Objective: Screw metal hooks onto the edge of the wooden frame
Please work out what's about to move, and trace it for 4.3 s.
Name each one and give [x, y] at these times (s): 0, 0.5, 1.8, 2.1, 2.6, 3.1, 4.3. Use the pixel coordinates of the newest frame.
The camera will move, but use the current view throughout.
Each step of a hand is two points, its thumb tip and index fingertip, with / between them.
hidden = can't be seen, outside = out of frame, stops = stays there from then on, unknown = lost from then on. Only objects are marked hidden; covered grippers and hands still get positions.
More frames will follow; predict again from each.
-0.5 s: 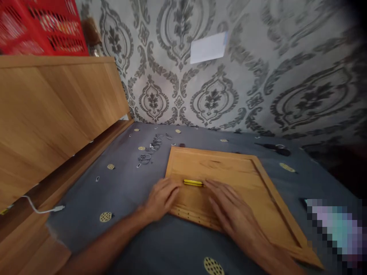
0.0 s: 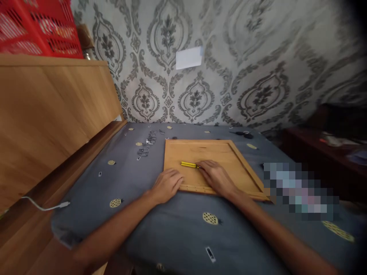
silver metal hook: hidden hidden [140, 158] [148, 162] [147, 159] [155, 164] [166, 172]
left hand: [183, 180]/[184, 183] [186, 184]/[185, 178] [141, 154]/[140, 152] [145, 160]/[145, 158] [146, 158]/[144, 158] [151, 162]/[148, 164] [163, 170]/[162, 170]

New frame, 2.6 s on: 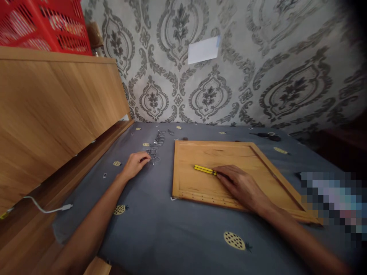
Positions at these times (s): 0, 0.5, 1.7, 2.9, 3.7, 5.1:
silver metal hook: [154, 160] [162, 167] [175, 176] [184, 195] [185, 189] [177, 202]
left hand: [152, 160]/[150, 159] [158, 164]/[155, 166] [172, 174]/[170, 174] [188, 208]/[182, 197] [180, 197]/[181, 186] [151, 166]/[154, 165]
right hand: [218, 173]/[211, 172] [218, 173]/[211, 171] [215, 176]/[208, 173] [184, 204]/[183, 214] [187, 198]/[186, 207] [180, 208]/[184, 223]

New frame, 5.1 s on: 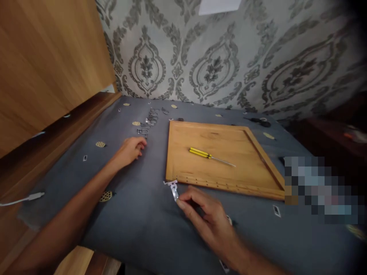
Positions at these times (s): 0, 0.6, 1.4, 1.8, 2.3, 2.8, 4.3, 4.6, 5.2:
silver metal hook: [174, 190] [179, 182] [178, 179] [179, 181] stops
left hand: [143, 148]/[147, 147] [176, 190]/[179, 175] [177, 189]/[179, 176] [178, 189]/[181, 177] [179, 191]/[182, 178] [177, 193]/[181, 179] [181, 190]/[184, 177] stops
right hand: [179, 197]/[182, 211] [180, 193]/[179, 202] [186, 190]/[177, 194] [183, 199]/[197, 220] [189, 193]/[184, 193] [191, 188]/[182, 180] [191, 188]/[181, 182] stops

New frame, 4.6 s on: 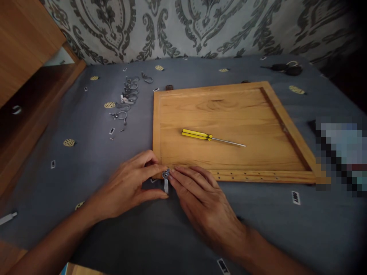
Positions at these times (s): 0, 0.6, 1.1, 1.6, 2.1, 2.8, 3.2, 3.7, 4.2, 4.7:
left hand: [166, 192]/[171, 173] [167, 192]/[170, 174] [167, 191]/[170, 174] [167, 192]/[170, 174] [166, 193]/[171, 173] [167, 193]/[164, 177] [166, 192]/[164, 178] [166, 191]/[162, 178] stops
right hand: [179, 190]/[167, 180] [180, 190]/[166, 180] [179, 190]/[166, 181] [177, 190]/[166, 181] [177, 190]/[166, 181] [176, 192]/[166, 181] [187, 189]/[172, 180] [199, 191]/[188, 200] [196, 193]/[185, 202] [193, 199]/[184, 208]

